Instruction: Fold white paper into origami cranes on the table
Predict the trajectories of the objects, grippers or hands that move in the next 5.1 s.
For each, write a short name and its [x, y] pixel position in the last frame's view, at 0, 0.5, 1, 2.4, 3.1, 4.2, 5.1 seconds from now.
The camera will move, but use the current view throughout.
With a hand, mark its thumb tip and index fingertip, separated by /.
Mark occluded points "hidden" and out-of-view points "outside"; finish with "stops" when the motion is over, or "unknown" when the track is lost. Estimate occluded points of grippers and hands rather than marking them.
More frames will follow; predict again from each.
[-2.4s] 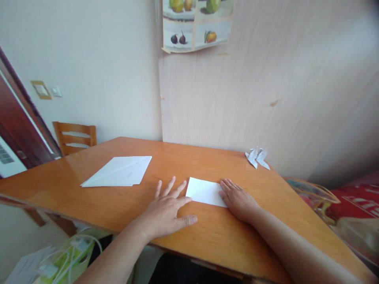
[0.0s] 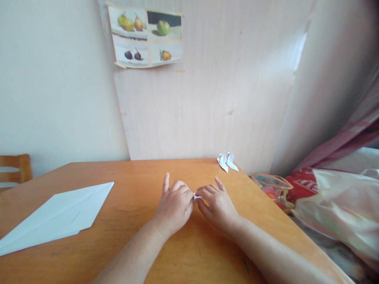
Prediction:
white paper sheet with printed side: [197, 196] [195, 197] [193, 193] [192, 193] [192, 188] [197, 206] [206, 226]
left hand: [192, 199]/[193, 204] [193, 198]/[193, 202] [180, 192]/[182, 194] [176, 194]/[178, 197] [182, 190]/[178, 199] [185, 196]/[190, 195] [200, 211]/[199, 184]
right hand: [200, 199]/[196, 199] [200, 198]/[198, 201] [210, 191]/[208, 193] [208, 193]/[206, 196] [210, 191]/[209, 195] [208, 185]/[205, 196] [200, 201]/[207, 203]

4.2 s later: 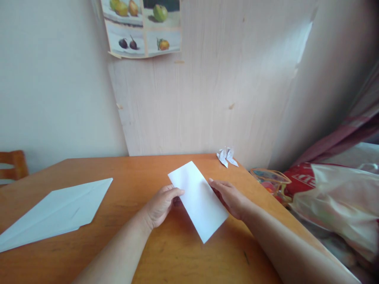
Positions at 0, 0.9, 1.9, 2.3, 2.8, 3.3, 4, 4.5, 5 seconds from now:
white paper sheet with printed side: [198, 201] [207, 221] [199, 227] [199, 228] [197, 227] [195, 227] [184, 248] stops
left hand: [186, 191]/[191, 191] [201, 206]/[200, 180] [190, 215]/[194, 205] [188, 214]/[198, 209] [187, 210]/[195, 205] [185, 212]/[195, 209] [186, 218]/[192, 217] [194, 209]/[192, 216] [185, 236]/[192, 232]
right hand: [209, 181]/[206, 191] [201, 197]/[208, 199] [206, 195]/[205, 182] [217, 192]/[211, 184] [222, 207]/[214, 188] [215, 240]/[200, 200] outside/[186, 248] [203, 283]/[190, 270] [204, 282]/[208, 277]

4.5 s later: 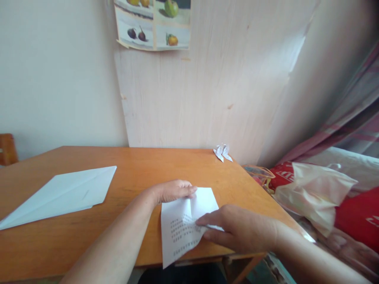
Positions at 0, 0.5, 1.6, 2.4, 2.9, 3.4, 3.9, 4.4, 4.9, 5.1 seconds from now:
white paper sheet with printed side: [187, 219] [187, 219] [194, 197] [189, 195] stops
left hand: [198, 191]/[195, 198] [191, 210]/[195, 211] [182, 198]/[190, 186] [185, 208]/[191, 200] [184, 208]/[190, 199] [184, 209]/[190, 199] [185, 208]/[190, 198] [186, 211]/[189, 201] [185, 210]/[190, 201] [183, 212]/[189, 202]
right hand: [209, 238]/[198, 232] [207, 241]/[210, 239] [196, 187]/[197, 190] [199, 208]/[201, 206] [198, 211]/[199, 205] [198, 211]/[197, 202] [200, 211]/[197, 201] [201, 207]/[197, 196] [201, 210]/[198, 200] [200, 211]/[196, 200]

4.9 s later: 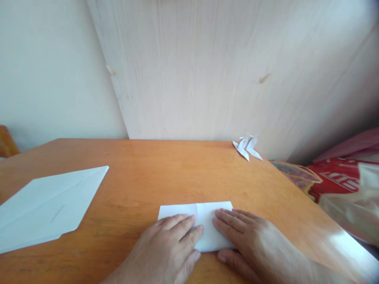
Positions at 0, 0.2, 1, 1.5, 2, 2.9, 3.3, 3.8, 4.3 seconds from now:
white paper sheet with printed side: [201, 222] [202, 222] [201, 226] [201, 226] [200, 229] [198, 232] [198, 233] [198, 232] [200, 231]
left hand: [197, 250]/[204, 231] [195, 252]/[203, 231] outside/[202, 231] outside/[206, 235] outside/[205, 240] outside/[206, 243] outside/[206, 245] outside/[207, 242] unknown
right hand: [224, 251]/[217, 230] [223, 255]/[215, 228] outside/[217, 225] outside/[222, 222] outside/[220, 221] unknown

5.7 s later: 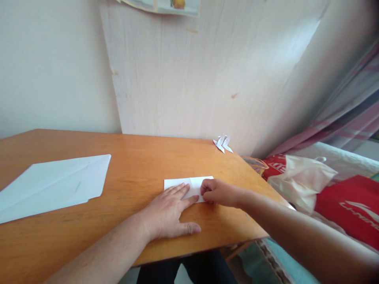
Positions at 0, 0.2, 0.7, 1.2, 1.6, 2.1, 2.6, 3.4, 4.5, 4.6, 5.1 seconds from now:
white paper sheet with printed side: [192, 189] [193, 189] [190, 190] [187, 192] [184, 192] [182, 192] [181, 193] [178, 193] [172, 194] stops
left hand: [200, 232]/[198, 196] [196, 209]/[195, 194] [179, 198]/[190, 191] [171, 199]/[182, 191] [167, 199]/[179, 190] [166, 201]/[180, 191] [164, 201]/[175, 196] [167, 206]/[169, 200] [166, 207]/[170, 199] [165, 208]/[169, 200] [170, 209]/[172, 195]
right hand: [207, 199]/[204, 198] [207, 200]/[204, 198] [200, 203]/[203, 199] [203, 202]/[203, 200] [196, 203]/[202, 203] [196, 205]/[196, 206] [186, 205]/[196, 208] [172, 210]/[187, 205] [166, 212]/[178, 209] [166, 212]/[178, 209] [172, 211]/[181, 207]

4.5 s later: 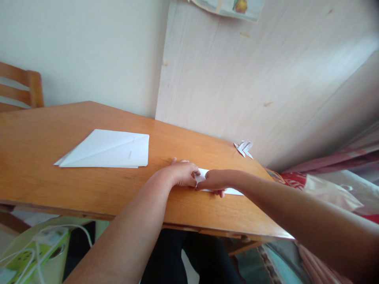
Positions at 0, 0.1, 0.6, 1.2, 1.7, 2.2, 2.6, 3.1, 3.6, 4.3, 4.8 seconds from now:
white paper sheet with printed side: [203, 178] [203, 178] [204, 178] [210, 179] [215, 180] [216, 180] stops
left hand: [197, 188]/[199, 183] [196, 188]/[198, 183] [202, 190]/[201, 180] [199, 188]/[200, 176] [198, 187]/[200, 175] [197, 186]/[198, 174] [195, 185]/[197, 173] [195, 185]/[196, 174] [195, 185]/[196, 174] [200, 170]/[198, 164] [216, 153]/[211, 152]
right hand: [198, 191]/[206, 192] [197, 192]/[206, 192] [202, 192]/[209, 191] [211, 192]/[219, 192] [223, 192]/[230, 194] [232, 195]/[236, 196] [239, 195]/[244, 196] [247, 196]/[252, 196] [250, 197]/[252, 196] [248, 191]/[252, 192] [234, 159]/[235, 161]

